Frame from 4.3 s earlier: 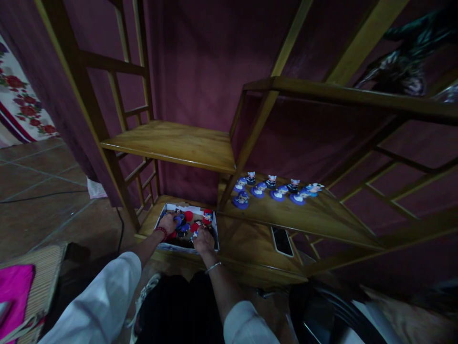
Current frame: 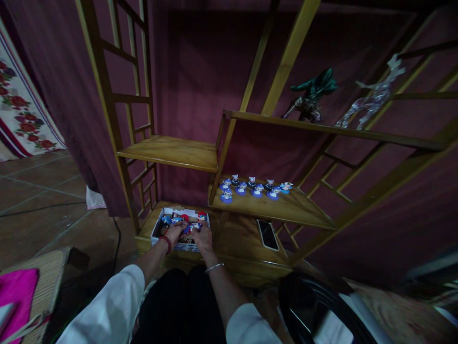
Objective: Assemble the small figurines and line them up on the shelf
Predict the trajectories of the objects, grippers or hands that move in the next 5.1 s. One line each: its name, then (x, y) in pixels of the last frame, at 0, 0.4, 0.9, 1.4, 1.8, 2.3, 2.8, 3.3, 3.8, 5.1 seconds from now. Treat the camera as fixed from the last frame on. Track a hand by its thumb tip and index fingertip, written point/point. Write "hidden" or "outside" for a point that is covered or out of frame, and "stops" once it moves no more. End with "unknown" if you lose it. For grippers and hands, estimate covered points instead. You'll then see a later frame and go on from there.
small white and dark cat figurine: (196, 226) (195, 226) (196, 228) (200, 227) (201, 228) (202, 229) (203, 228) (204, 230) (206, 231) (216, 233)
round purple figurine base: (186, 229) (185, 230) (188, 232) (192, 231) (193, 231) (194, 231) (196, 232) (198, 233) (201, 235) (212, 239)
left hand: (188, 224)/(188, 224) (189, 227)/(189, 224) (188, 228)/(189, 225) (190, 228)/(190, 227) (190, 229)/(191, 227) (192, 229)/(192, 228) (193, 230)/(194, 229) (194, 230)/(195, 230) (197, 231)/(201, 230) (207, 234)/(210, 234)
right hand: (196, 229)/(198, 223) (193, 229)/(195, 223) (196, 230)/(196, 224) (200, 229)/(200, 222) (200, 230)/(201, 223) (201, 230)/(204, 223) (202, 231)/(205, 224) (204, 234)/(205, 225) (208, 236)/(207, 227) (218, 239)/(212, 229)

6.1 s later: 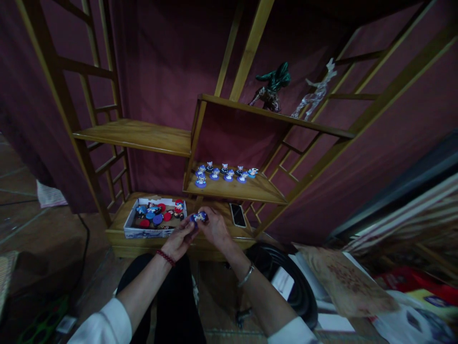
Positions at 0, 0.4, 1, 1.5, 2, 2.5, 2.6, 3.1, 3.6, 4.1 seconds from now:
small white and dark cat figurine: (200, 217) (204, 219) (211, 222) (212, 222) (210, 222) (210, 222) (210, 221) (213, 222) (214, 219) (216, 219)
round purple figurine base: (195, 221) (197, 221) (204, 225) (204, 225) (204, 225) (205, 226) (206, 227) (211, 228) (211, 225) (213, 225)
left hand: (194, 225)/(193, 216) (199, 228)/(196, 217) (206, 232)/(202, 219) (206, 233)/(202, 220) (205, 230)/(203, 221) (203, 229)/(203, 223) (204, 228)/(205, 222) (207, 228)/(209, 221) (209, 227)/(211, 220) (211, 227)/(213, 221)
right hand: (201, 220)/(198, 214) (204, 222)/(202, 216) (210, 225)/(209, 220) (210, 226)/(209, 220) (209, 226)/(206, 219) (210, 226)/(205, 219) (211, 225)/(205, 218) (215, 225)/(209, 219) (215, 225)/(209, 214) (217, 223)/(214, 216)

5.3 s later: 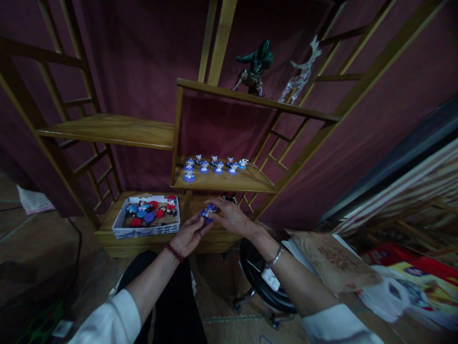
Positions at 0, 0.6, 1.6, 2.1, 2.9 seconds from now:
small white and dark cat figurine: (209, 210) (210, 210) (210, 203) (213, 198) (222, 186)
round purple figurine base: (206, 217) (208, 217) (209, 210) (213, 206) (220, 191)
left hand: (204, 219)/(206, 211) (206, 220)/(208, 212) (207, 212)/(207, 205) (210, 208)/(211, 202) (218, 194)/(217, 188)
right hand: (210, 215)/(204, 204) (211, 215)/(205, 208) (213, 213)/(210, 195) (214, 214)/(213, 197) (219, 198)/(218, 189)

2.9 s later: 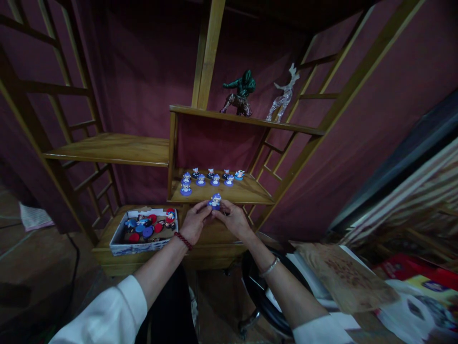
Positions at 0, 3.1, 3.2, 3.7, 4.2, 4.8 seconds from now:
small white and dark cat figurine: (216, 200) (204, 186) stops
round purple figurine base: (215, 205) (204, 192) stops
right hand: (213, 212)/(213, 202) (203, 195)/(205, 187) stops

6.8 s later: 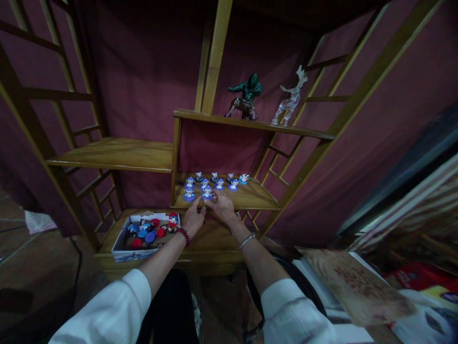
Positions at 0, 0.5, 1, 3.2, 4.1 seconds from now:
left hand: (205, 208)/(201, 197) (203, 214)/(200, 199) (202, 218)/(200, 202) unknown
right hand: (206, 200)/(209, 193) (210, 202)/(213, 194) (215, 202)/(215, 196) (209, 203)/(212, 193) (191, 223)/(189, 219)

